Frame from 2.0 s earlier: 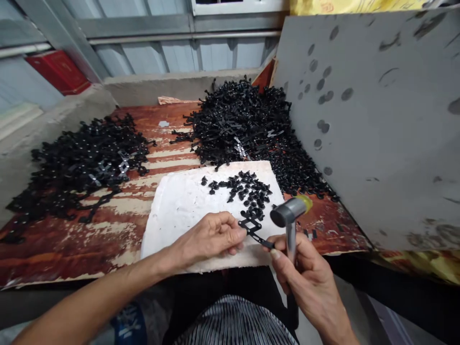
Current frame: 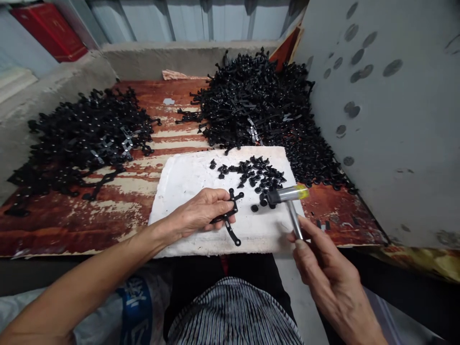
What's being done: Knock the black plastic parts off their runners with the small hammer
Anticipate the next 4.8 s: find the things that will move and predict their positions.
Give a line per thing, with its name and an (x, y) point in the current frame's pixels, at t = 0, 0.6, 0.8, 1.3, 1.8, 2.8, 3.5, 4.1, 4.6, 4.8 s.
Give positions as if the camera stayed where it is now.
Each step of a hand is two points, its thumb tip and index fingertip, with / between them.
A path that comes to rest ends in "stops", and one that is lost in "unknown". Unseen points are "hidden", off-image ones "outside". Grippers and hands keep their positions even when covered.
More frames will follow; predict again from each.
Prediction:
small hammer with yellow tip: (298, 235) (303, 255) (301, 258) (301, 257) (300, 258) (318, 233) (318, 238) (301, 229) (301, 223) (314, 223)
black plastic linked runner piece: (229, 215) (240, 219) (240, 219) (241, 219) (241, 219) (240, 219) (239, 220) (267, 238) (268, 222) (250, 207)
left hand: (240, 206)/(231, 210) (254, 210)/(243, 219) (252, 210)/(244, 220) (251, 209)/(244, 220) (250, 209)/(244, 219) (248, 212)/(239, 222) (247, 212)/(238, 222) (269, 234)/(257, 246) (277, 219)/(260, 212) (258, 201)/(252, 204)
right hand: (294, 242)/(289, 218) (301, 257)/(293, 239) (299, 257)/(287, 245) (299, 256)/(287, 242) (301, 256)/(287, 242) (311, 245)/(313, 206) (308, 253)/(305, 215) (282, 226)/(280, 224) (286, 216)/(287, 220) (301, 217)/(294, 222)

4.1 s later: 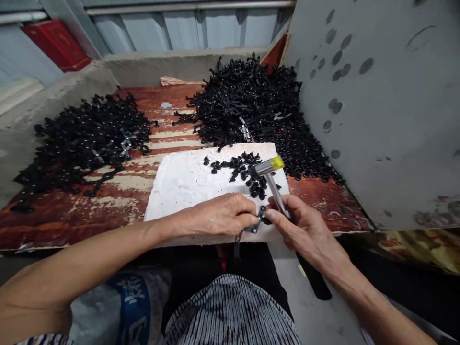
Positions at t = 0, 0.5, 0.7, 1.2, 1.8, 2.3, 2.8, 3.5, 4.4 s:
small hammer with yellow tip: (284, 213) (284, 207) (296, 208) (304, 212) (303, 212) (303, 212) (299, 213) (293, 210) hidden
black plastic linked runner piece: (253, 223) (254, 209) (239, 196) (240, 192) (240, 192) (240, 192) (239, 192) (239, 194) (244, 199)
left hand: (255, 220)/(243, 230) (262, 205)/(248, 200) (247, 192)/(241, 194) (246, 188)/(241, 190) (244, 188)/(239, 189) (244, 188)/(238, 189) (245, 187)/(240, 186) (246, 188)/(242, 190) (247, 186)/(242, 190)
right hand: (266, 211)/(266, 211) (269, 201)/(273, 206) (284, 202)/(280, 209) (295, 202)/(289, 210) (295, 203)/(290, 210) (295, 204)/(289, 211) (293, 209)/(283, 205) (302, 223)/(297, 187) unknown

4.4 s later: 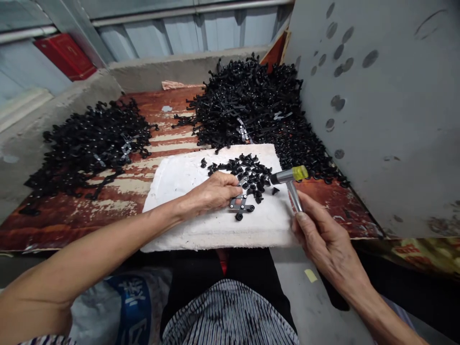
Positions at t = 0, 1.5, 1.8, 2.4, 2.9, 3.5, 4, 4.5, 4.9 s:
small hammer with yellow tip: hidden (295, 213) (287, 198) (294, 197) (289, 205) (284, 204) (285, 206) stops
black plastic linked runner piece: (239, 202) (236, 204) (235, 204) (236, 204) (226, 204) (209, 201) (212, 194) (227, 207) (234, 204)
left hand: (243, 189)/(236, 194) (242, 192)/(235, 200) (241, 192)/(236, 200) (242, 193)/(235, 199) (235, 196)/(227, 202) (209, 189)/(208, 188) (213, 193)/(208, 179) (230, 199)/(221, 203) (239, 197)/(227, 203)

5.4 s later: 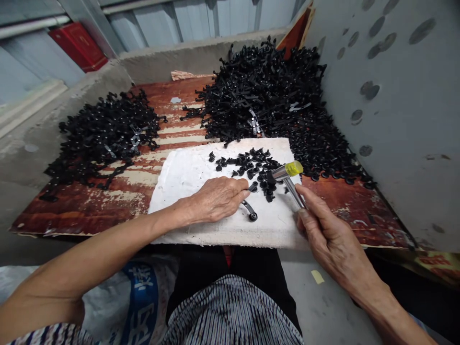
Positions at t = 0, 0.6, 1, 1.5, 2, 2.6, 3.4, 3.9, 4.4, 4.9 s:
small hammer with yellow tip: (302, 206) (301, 205) (302, 206) (303, 206) (303, 205) (304, 206) (308, 203) (291, 201) (308, 197) (296, 194)
right hand: (300, 212)/(293, 185) (301, 212)/(293, 185) (301, 211)/(293, 186) (300, 212)/(293, 185) (301, 211)/(293, 186) (302, 212)/(294, 185) (307, 214)/(292, 177) (304, 215)/(282, 180) (308, 211)/(293, 171) (305, 209)/(284, 174)

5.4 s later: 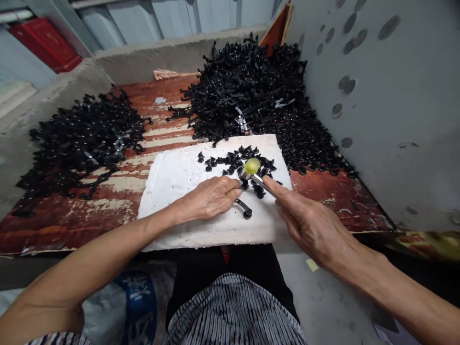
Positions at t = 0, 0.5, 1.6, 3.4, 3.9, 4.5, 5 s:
small hammer with yellow tip: (275, 195) (304, 200) (299, 206) hidden hidden (299, 210) (295, 211)
black plastic linked runner piece: (239, 201) (204, 165) hidden hidden hidden hidden hidden
black plastic linked runner piece: hidden hidden hidden hidden (202, 115) (168, 161) (179, 180)
left hand: (244, 191)/(229, 201) (204, 155)/(195, 158) (221, 201)/(223, 176) (206, 129)/(211, 128) (199, 109)/(203, 113) (171, 134)/(167, 148) (188, 169)/(180, 157)
right hand: (290, 206)/(268, 175) (292, 192)/(285, 191) (291, 192)/(294, 194) unknown

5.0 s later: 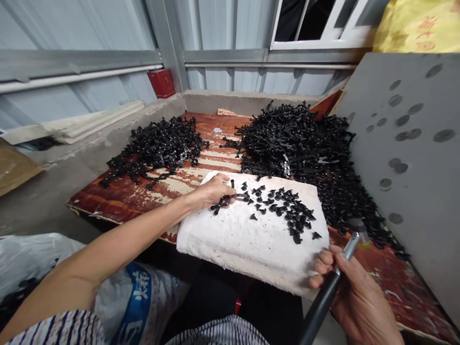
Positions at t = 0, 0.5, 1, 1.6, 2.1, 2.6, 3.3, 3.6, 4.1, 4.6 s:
small hammer with yellow tip: (339, 266) (314, 259) (275, 231) (280, 211) (270, 215) (268, 202) (263, 187) (273, 196) (270, 216) (268, 230)
black plastic linked runner piece: (225, 197) (225, 199) (215, 205) (211, 203) (210, 204) (210, 203) (210, 202) (212, 202) (236, 223) (234, 224)
left hand: (236, 191)/(232, 180) (233, 196)/(230, 193) (226, 198)/(223, 198) (222, 196)/(219, 196) (222, 196)/(218, 199) (222, 196)/(217, 200) (223, 194)/(217, 198) (225, 195)/(219, 197) (246, 215)/(240, 222) (251, 220)/(243, 224)
right hand: (331, 251)/(330, 249) (302, 257)/(304, 237) (283, 242)/(267, 212) (287, 221)/(272, 196) (280, 224)/(264, 201) (274, 209)/(261, 190) (268, 193)/(256, 176) (262, 194)/(262, 196) (255, 210)/(263, 215) (252, 225)/(258, 232)

